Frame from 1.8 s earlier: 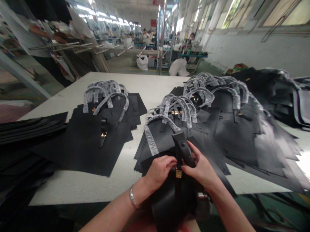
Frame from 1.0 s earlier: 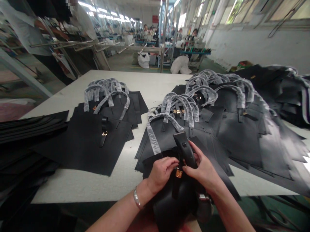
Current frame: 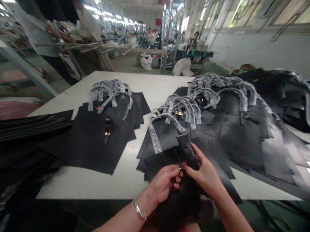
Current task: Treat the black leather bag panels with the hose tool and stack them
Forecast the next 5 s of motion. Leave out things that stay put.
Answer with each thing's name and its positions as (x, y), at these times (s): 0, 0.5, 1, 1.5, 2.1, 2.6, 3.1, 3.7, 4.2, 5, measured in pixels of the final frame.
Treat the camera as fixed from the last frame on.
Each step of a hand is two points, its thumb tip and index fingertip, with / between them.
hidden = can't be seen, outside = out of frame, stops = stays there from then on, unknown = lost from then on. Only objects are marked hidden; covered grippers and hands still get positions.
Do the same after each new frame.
black hose tool: (189, 154) (203, 184) (196, 170) (203, 168) (178, 167) (179, 141) (286, 209) (250, 214) (245, 200) (264, 208)
black leather bag panel with handle: (175, 188) (181, 188) (178, 189) (181, 189) (181, 189) (182, 186) (179, 185) (169, 176) (161, 170) (168, 171)
left hand: (183, 170)/(184, 170) (183, 170)/(182, 163) (182, 173)/(183, 164) (183, 173)/(182, 164) (180, 179)/(186, 176) (178, 175)/(176, 162) (164, 158)/(157, 159) (155, 147)/(151, 135) (208, 182)/(212, 170) (196, 159)/(203, 155)
right hand: (186, 164)/(191, 143) (203, 201)/(196, 170) (196, 187)/(193, 161) (200, 180)/(198, 159) (176, 179)/(169, 160) (173, 153)/(177, 135) (268, 204)/(273, 190) (246, 218)/(235, 196) (235, 197)/(233, 195) (261, 216)/(256, 196)

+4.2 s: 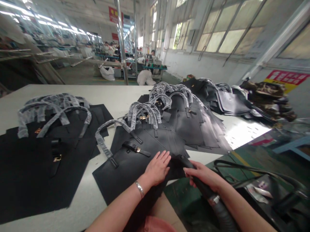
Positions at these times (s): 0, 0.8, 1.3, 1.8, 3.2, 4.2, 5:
black hose tool: (190, 169) (201, 170) hidden hidden (163, 157) (146, 162) (157, 155)
black leather bag panel with handle: (133, 177) (140, 176) (151, 156) (148, 175) (145, 184) stops
left hand: (170, 169)/(172, 158) (160, 154)/(165, 149) (149, 110)/(148, 112) (110, 173)/(121, 174) (152, 185)/(153, 173) (152, 186)/(152, 178) (152, 184)/(149, 167)
right hand: (184, 170)/(185, 170) (198, 175)/(199, 164) unknown

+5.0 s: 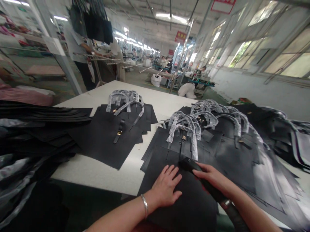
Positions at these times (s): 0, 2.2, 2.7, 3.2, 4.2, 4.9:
black hose tool: (196, 169) hidden hidden (221, 165) (210, 157) (223, 152)
black leather bag panel with handle: (178, 190) (127, 131) (125, 118) (123, 110) stops
left hand: (183, 194)/(183, 175) (138, 131)/(135, 121) (134, 121)/(132, 114) (177, 142)/(180, 138) (193, 166)/(193, 157) (193, 165)/(192, 156)

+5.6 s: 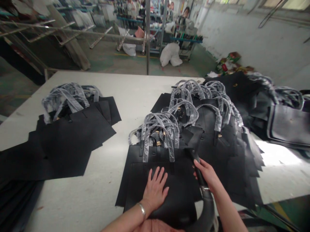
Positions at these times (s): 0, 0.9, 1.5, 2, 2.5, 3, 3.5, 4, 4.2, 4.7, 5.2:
black hose tool: (197, 162) (186, 156) (164, 180) (142, 174) (137, 168) (137, 172) (138, 166) (152, 172) (158, 175) (153, 175) (174, 175)
left hand: (168, 187)/(168, 174) (166, 188)/(168, 181) (154, 201)/(158, 189) (163, 198)/(165, 194) (163, 198)/(164, 194) (163, 195)/(165, 187) unknown
right hand: (193, 159)/(192, 158) (184, 160)/(186, 152) (161, 183)/(164, 175) (139, 178)/(144, 168) (134, 173)/(140, 164) (134, 178)/(139, 169) (134, 171)/(141, 161) unknown

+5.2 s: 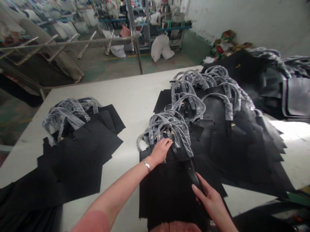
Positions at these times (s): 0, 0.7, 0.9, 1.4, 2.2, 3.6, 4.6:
black hose tool: (193, 176) (200, 182) (198, 188) (193, 199) (199, 208) (170, 178) (205, 186)
black leather bag panel with handle: (175, 188) (179, 187) (175, 194) (178, 204) (180, 205) (178, 193) (177, 197)
left hand: (168, 148)/(173, 145) (166, 156)/(169, 150) (170, 171)/(168, 165) (172, 184)/(174, 187) (184, 196)/(182, 191) (169, 184)/(167, 182) (157, 172)/(156, 175)
right hand: (193, 184)/(195, 173) (202, 194)/(202, 178) (202, 201)/(200, 183) (200, 219)/(193, 193) (206, 222)/(198, 197) (169, 185)/(170, 172) (206, 199)/(208, 184)

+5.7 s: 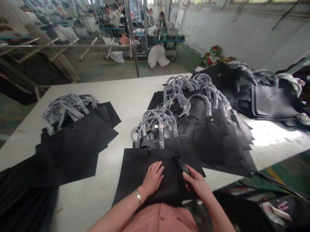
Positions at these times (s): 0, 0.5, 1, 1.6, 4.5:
black hose tool: (183, 168) (179, 158) (167, 167) (155, 161) (169, 168)
black leather bag panel with handle: (149, 177) (148, 178) (148, 178) (148, 178) (78, 156)
left hand: (161, 176)/(165, 168) (163, 176)/(164, 168) (162, 177)/(164, 173) (162, 178)/(164, 173) (47, 146)/(38, 147)
right hand: (183, 172)/(184, 165) (177, 163)/(179, 156) (168, 170)/(168, 164) (155, 165)/(156, 157) (171, 176)/(175, 167)

